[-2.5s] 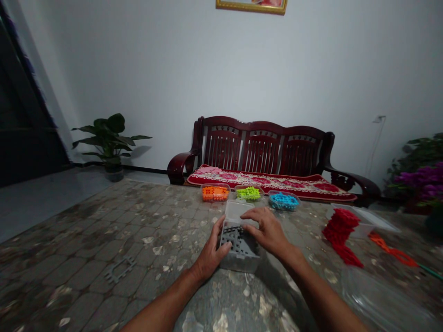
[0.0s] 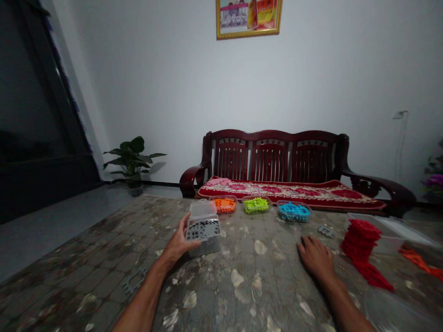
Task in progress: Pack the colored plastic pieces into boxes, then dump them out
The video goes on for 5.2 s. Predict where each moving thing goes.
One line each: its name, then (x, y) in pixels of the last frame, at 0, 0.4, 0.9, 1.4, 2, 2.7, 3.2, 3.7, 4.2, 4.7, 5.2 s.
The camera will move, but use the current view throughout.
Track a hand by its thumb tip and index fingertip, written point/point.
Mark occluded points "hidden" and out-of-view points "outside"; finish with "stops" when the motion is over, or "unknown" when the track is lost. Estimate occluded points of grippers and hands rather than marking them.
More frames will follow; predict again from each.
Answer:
clear box of gray pieces: (204, 231) (189, 215) (191, 207) stops
clear box with white-labeled lid: (384, 235) (384, 235) (384, 235) (384, 235) (384, 235) (382, 230) (385, 195) (260, 260) stops
left hand: (202, 239)/(191, 213) (187, 223)/(180, 200) (198, 231)/(200, 215) (194, 224)/(197, 210) (250, 268)/(252, 253) (250, 269)/(253, 254) (251, 269)/(254, 252) (238, 244)/(245, 240) (246, 243)/(250, 239) (245, 245)/(247, 241) (243, 244)/(244, 240)
right hand: (301, 244)/(302, 238) (301, 245)/(302, 239) (302, 244)/(301, 238) (301, 243)/(301, 239) (305, 252)/(301, 249) (388, 246)/(374, 236) (402, 222)/(389, 217) (293, 281)/(278, 276) (291, 278)/(271, 255) (334, 282)/(323, 277) (389, 293)/(377, 287)

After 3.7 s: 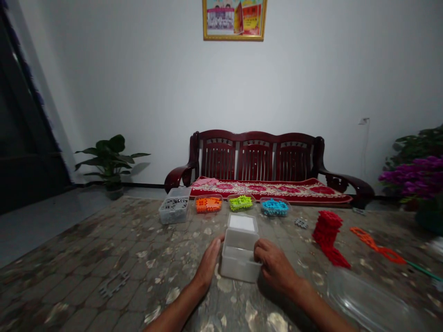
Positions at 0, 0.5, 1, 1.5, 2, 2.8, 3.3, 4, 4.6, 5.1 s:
stack of red plastic pieces: (327, 229) (327, 229) (327, 229) (327, 229) (327, 229) (327, 229) (327, 229) (325, 227) (299, 230) (283, 237)
small bunch of flat red pieces: (336, 257) (336, 257) (336, 257) (334, 256) (323, 252) (265, 251) stops
left hand: (221, 239)/(228, 235) (228, 238)/(233, 234) (227, 240)/(230, 236) (225, 239)/(227, 236) (224, 238)/(226, 235) (220, 236)/(222, 234) (221, 235)/(222, 234) (221, 235)/(222, 234) (220, 235)/(221, 234) (217, 234)/(215, 229)
right hand: (269, 269)/(257, 265) (268, 266)/(251, 247) (305, 266)/(296, 263) (346, 271)/(338, 267) (328, 261)/(330, 259) (271, 262)/(268, 255) (317, 240)/(341, 236) (314, 236)/(337, 236) (296, 243)/(304, 237) (283, 254)/(289, 241)

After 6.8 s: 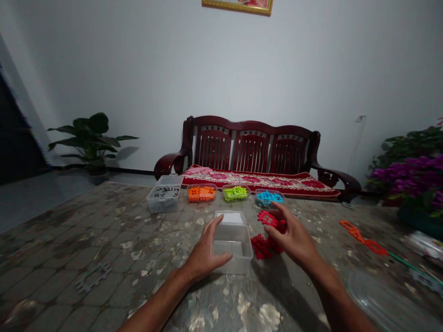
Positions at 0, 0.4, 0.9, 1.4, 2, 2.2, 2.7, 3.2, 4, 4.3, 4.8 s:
red plastic piece: (267, 219) (222, 249) (225, 248) (225, 248) (225, 248) (225, 248) (225, 248) (225, 248) hidden hidden hidden
red plastic piece: hidden hidden (283, 217) (283, 217) (274, 214) (249, 228) (234, 251) (234, 251) hidden hidden hidden
red plastic piece: hidden hidden hidden hidden hidden hidden hidden (284, 219) (229, 249) (229, 249) hidden
right hand: (267, 225)/(271, 203) (232, 245)/(229, 221) (279, 217)/(280, 207) (282, 221)/(284, 205) (274, 221)/(272, 203) (252, 238)/(247, 213) (269, 219)/(265, 208) (281, 224)/(282, 215) (247, 230)/(244, 215) (279, 224)/(281, 211) (275, 224)/(274, 209)

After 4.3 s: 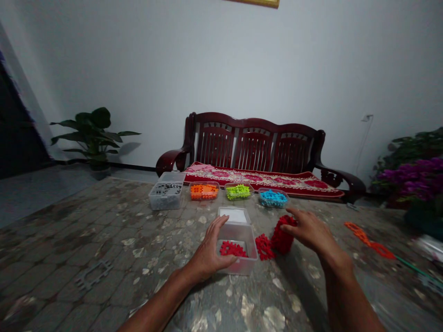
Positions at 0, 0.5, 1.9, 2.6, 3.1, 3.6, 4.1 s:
red plastic piece: hidden hidden (287, 221) (238, 246) hidden hidden hidden
right hand: (285, 224)/(286, 211) (280, 225)/(279, 209) (286, 225)/(286, 214) (268, 226)/(262, 213) (285, 229)/(284, 214) (284, 225)/(284, 212) (282, 222)/(281, 210)

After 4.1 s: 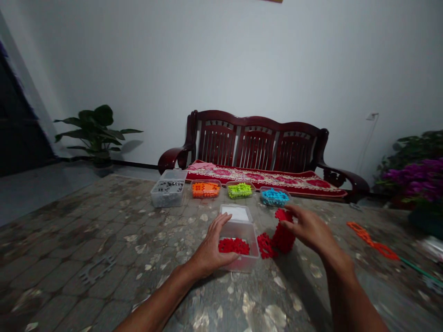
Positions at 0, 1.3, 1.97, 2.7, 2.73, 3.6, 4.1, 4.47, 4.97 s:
red plastic piece: hidden hidden hidden (262, 244) (262, 244) (236, 234) hidden hidden hidden
red plastic piece: hidden hidden hidden hidden hidden hidden hidden (289, 224) (275, 220)
left hand: (233, 254)/(230, 218) (233, 253)/(230, 216) (238, 263)/(230, 215) (236, 262)/(231, 216) (236, 262)/(231, 216) (239, 264)/(231, 216) (235, 261)/(231, 216) stops
right hand: (284, 221)/(283, 208) (266, 243)/(261, 243) (245, 244)/(232, 234) (268, 253)/(264, 245) (268, 252)/(264, 244) (249, 241)/(240, 233) (278, 224)/(273, 215) (290, 232)/(290, 217) (280, 230)/(274, 214)

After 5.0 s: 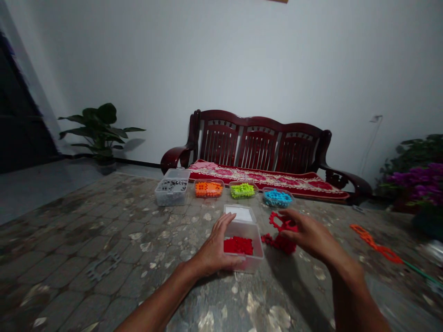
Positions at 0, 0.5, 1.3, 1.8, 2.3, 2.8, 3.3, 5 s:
red plastic piece: (279, 221) (246, 246) hidden hidden hidden hidden hidden hidden
red plastic piece: hidden hidden (290, 225) (290, 226) (286, 224) (248, 244) hidden hidden
right hand: (284, 231)/(277, 215) (256, 235)/(248, 220) (294, 234)/(290, 223) (295, 234)/(291, 224) (292, 232)/(286, 218) (263, 240)/(255, 223) (269, 232)/(263, 224) unknown

